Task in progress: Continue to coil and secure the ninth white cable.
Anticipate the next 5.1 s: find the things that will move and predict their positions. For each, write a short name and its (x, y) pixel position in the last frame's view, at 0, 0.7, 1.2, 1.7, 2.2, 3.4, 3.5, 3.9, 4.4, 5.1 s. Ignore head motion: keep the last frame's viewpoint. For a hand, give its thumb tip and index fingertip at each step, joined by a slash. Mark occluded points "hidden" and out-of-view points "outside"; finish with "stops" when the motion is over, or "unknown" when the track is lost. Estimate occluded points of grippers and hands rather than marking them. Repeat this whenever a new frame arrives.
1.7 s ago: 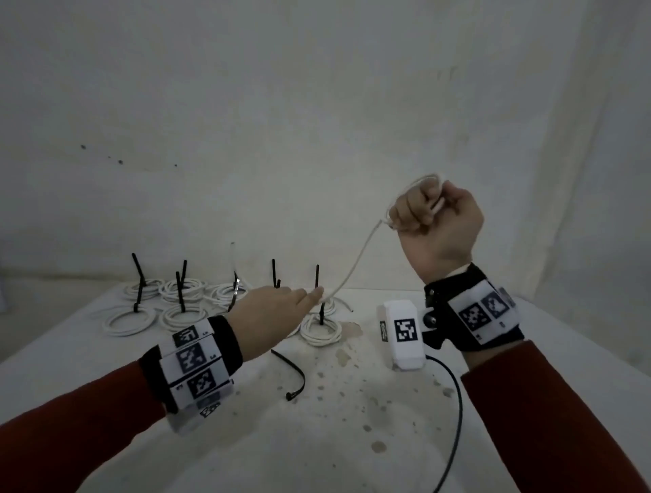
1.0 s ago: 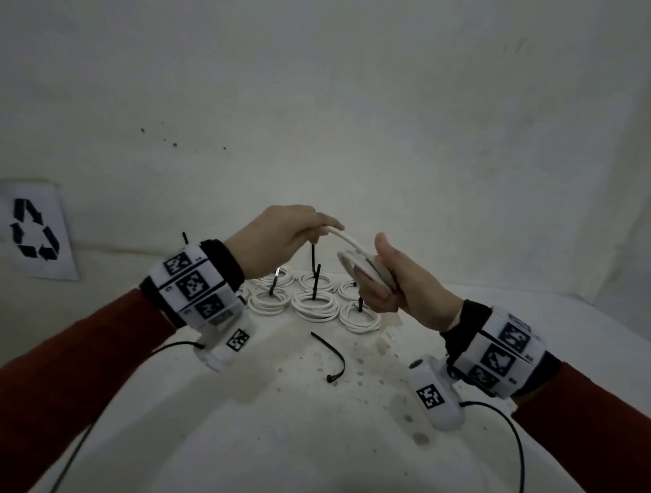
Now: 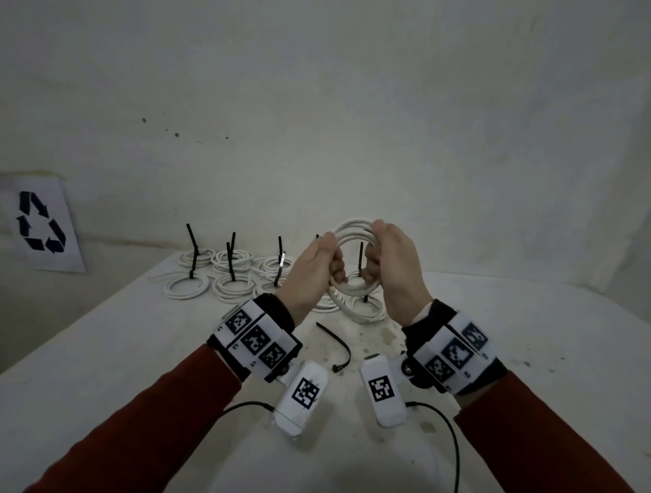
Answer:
white cable: (355, 256) (313, 225) (334, 246) (331, 260) (336, 273) (333, 296) (334, 303) (324, 319) (295, 312) (307, 278)
black zip tie: (343, 345) (343, 345) (343, 345) (343, 345) (343, 345) (343, 345) (343, 345) (343, 345) (329, 336) (319, 283)
left hand: (331, 233)/(343, 259) (276, 202)/(291, 220) (300, 221)/(316, 234) (297, 239)/(311, 254) (306, 271)/(306, 249) (318, 279)/(332, 282) (316, 283)/(332, 287) (326, 283)/(325, 308) (289, 283)/(292, 301) (295, 255)/(296, 261)
right hand: (377, 223)/(371, 240) (372, 251)/(358, 244) (365, 243)/(364, 252) (358, 248)/(337, 247) (355, 256)/(350, 251) (346, 271)/(341, 270) (341, 277)/(337, 276) (329, 287)/(326, 290) (339, 374)/(337, 361) (331, 276)/(335, 272)

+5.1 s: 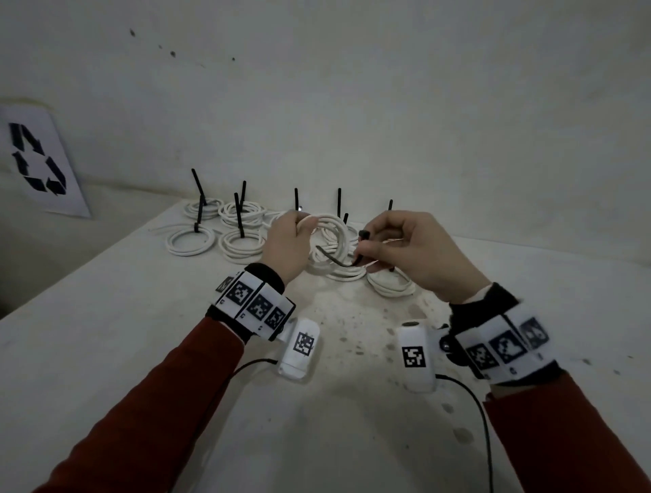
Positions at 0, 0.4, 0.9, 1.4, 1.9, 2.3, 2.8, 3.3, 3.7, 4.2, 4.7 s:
white cable: (325, 243) (348, 227) (358, 268) (364, 279) (369, 272) (361, 277) (344, 278) (341, 271) (344, 250) stops
black zip tie: (345, 264) (347, 214) (380, 222) (379, 226) (384, 227) (382, 228) (376, 236) (374, 239) (373, 239) (364, 232) (367, 231)
left hand: (313, 214)/(313, 221) (339, 216)/(335, 221) (361, 242)/(351, 244) (368, 252)/(364, 251) (368, 249)/(363, 245) (365, 252)/(359, 251) (357, 252)/(349, 251) (363, 257)/(351, 252) (354, 251)/(346, 243) (346, 247)/(338, 238) (347, 246)/(337, 239)
right hand: (358, 246)/(364, 242) (351, 241)/(357, 234) (374, 228)/(376, 225) (365, 231)/(372, 230) (380, 230)/(383, 223) (384, 227)/(375, 227) (376, 223)/(371, 236) (380, 230)/(382, 215) (370, 229)/(374, 243) (369, 241)/(356, 242) (370, 239)/(365, 239)

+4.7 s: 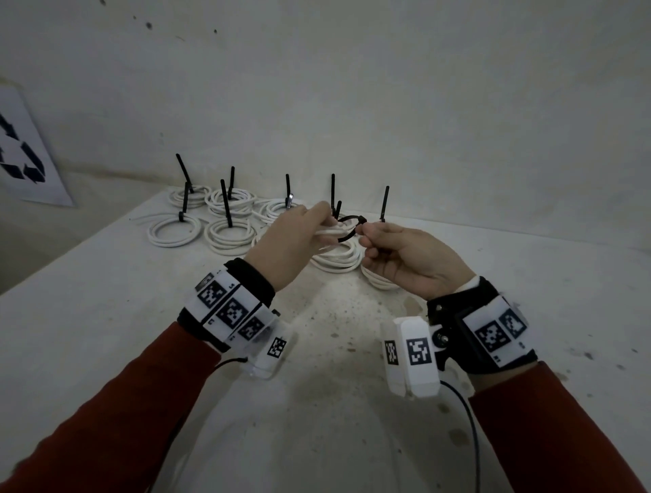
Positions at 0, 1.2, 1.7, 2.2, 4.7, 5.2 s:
white cable: (332, 236) (339, 243) (334, 238) (335, 244) (449, 244) (447, 241)
black zip tie: (352, 224) (349, 236) (341, 231) (343, 240) (457, 220) (469, 205)
left hand: (338, 237)/(328, 229) (331, 234)/(324, 231) (329, 236)/(318, 228) (327, 241)/(326, 233) (433, 239)/(424, 237) (401, 193)/(400, 193)
right hand: (363, 229)/(357, 229) (355, 237)/(339, 254) (348, 236)/(334, 248) (348, 241)/(341, 253) (460, 242)/(465, 239) (449, 226)/(457, 228)

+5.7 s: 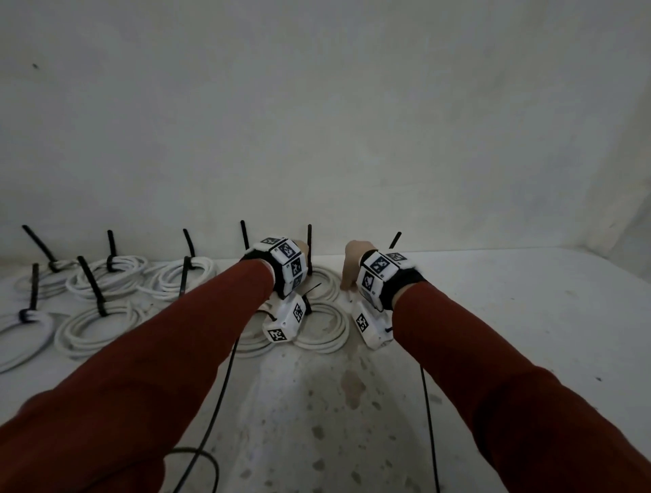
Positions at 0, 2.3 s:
right hand: (338, 290)/(347, 273) (311, 286)/(331, 281)

